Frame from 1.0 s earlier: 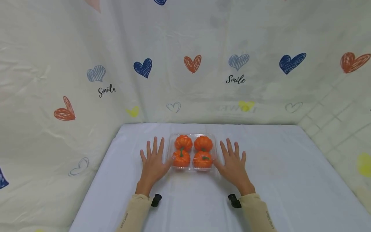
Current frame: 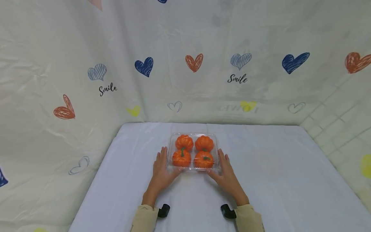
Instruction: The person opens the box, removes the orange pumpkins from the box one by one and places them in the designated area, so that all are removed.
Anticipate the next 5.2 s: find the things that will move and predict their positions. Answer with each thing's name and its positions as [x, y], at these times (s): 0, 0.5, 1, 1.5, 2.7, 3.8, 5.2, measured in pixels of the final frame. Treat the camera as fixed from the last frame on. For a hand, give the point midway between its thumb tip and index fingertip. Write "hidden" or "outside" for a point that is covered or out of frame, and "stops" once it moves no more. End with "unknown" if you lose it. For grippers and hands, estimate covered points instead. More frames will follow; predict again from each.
right hand: [218, 160] [217, 160] [217, 160] [217, 160] [221, 159] [222, 132] [216, 121]

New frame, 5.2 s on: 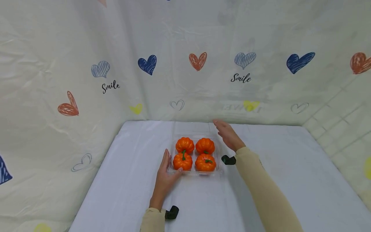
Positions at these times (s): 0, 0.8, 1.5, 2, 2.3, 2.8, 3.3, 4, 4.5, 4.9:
small orange pumpkin: [205, 146] [204, 147] [206, 142] [214, 138] [221, 139] [232, 142] [230, 149] stops
right hand: [218, 120] [206, 145] [210, 137] [223, 132] [230, 133] [241, 137] [240, 143] [241, 142] [247, 134] [234, 131]

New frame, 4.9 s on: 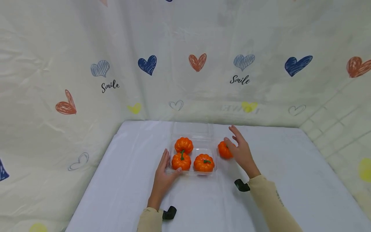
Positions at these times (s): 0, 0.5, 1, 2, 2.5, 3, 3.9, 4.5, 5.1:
small orange pumpkin: [204, 163] [204, 163] [204, 163] [201, 163] [201, 160] [207, 158] [228, 161] [234, 166] [233, 169]
right hand: [232, 132] [212, 143] [204, 154] [202, 161] [204, 157] [208, 155] [231, 157] [238, 162] [238, 165]

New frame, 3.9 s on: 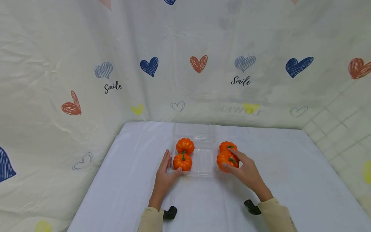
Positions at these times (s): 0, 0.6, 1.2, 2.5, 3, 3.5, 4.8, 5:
small orange pumpkin: [228, 161] [234, 166] stops
small orange pumpkin: [185, 146] [185, 146] [185, 146] [185, 146] [185, 146] [184, 145] [193, 142] [197, 141]
right hand: [231, 157] [238, 162] [238, 165] [212, 140] [193, 140] [189, 141] [200, 139] [204, 137]

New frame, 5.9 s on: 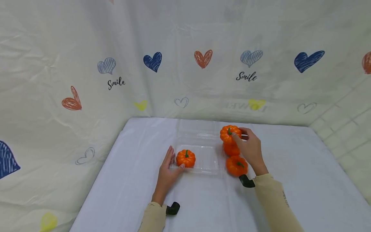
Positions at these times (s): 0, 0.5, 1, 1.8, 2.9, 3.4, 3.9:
small orange pumpkin: [231, 135] [251, 140] [255, 147] [253, 150] stops
right hand: [241, 131] [263, 136] [268, 145] [268, 147] [253, 142] [215, 142] [195, 151]

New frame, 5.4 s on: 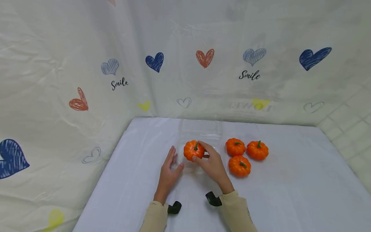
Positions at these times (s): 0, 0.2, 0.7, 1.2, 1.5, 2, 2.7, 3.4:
small orange pumpkin: [194, 151] [200, 149] [224, 143] [247, 145] [254, 147] [257, 148] [265, 156] [265, 164]
right hand: [200, 149] [207, 147] [232, 142] [257, 143] [265, 145] [267, 146] [275, 153] [275, 162]

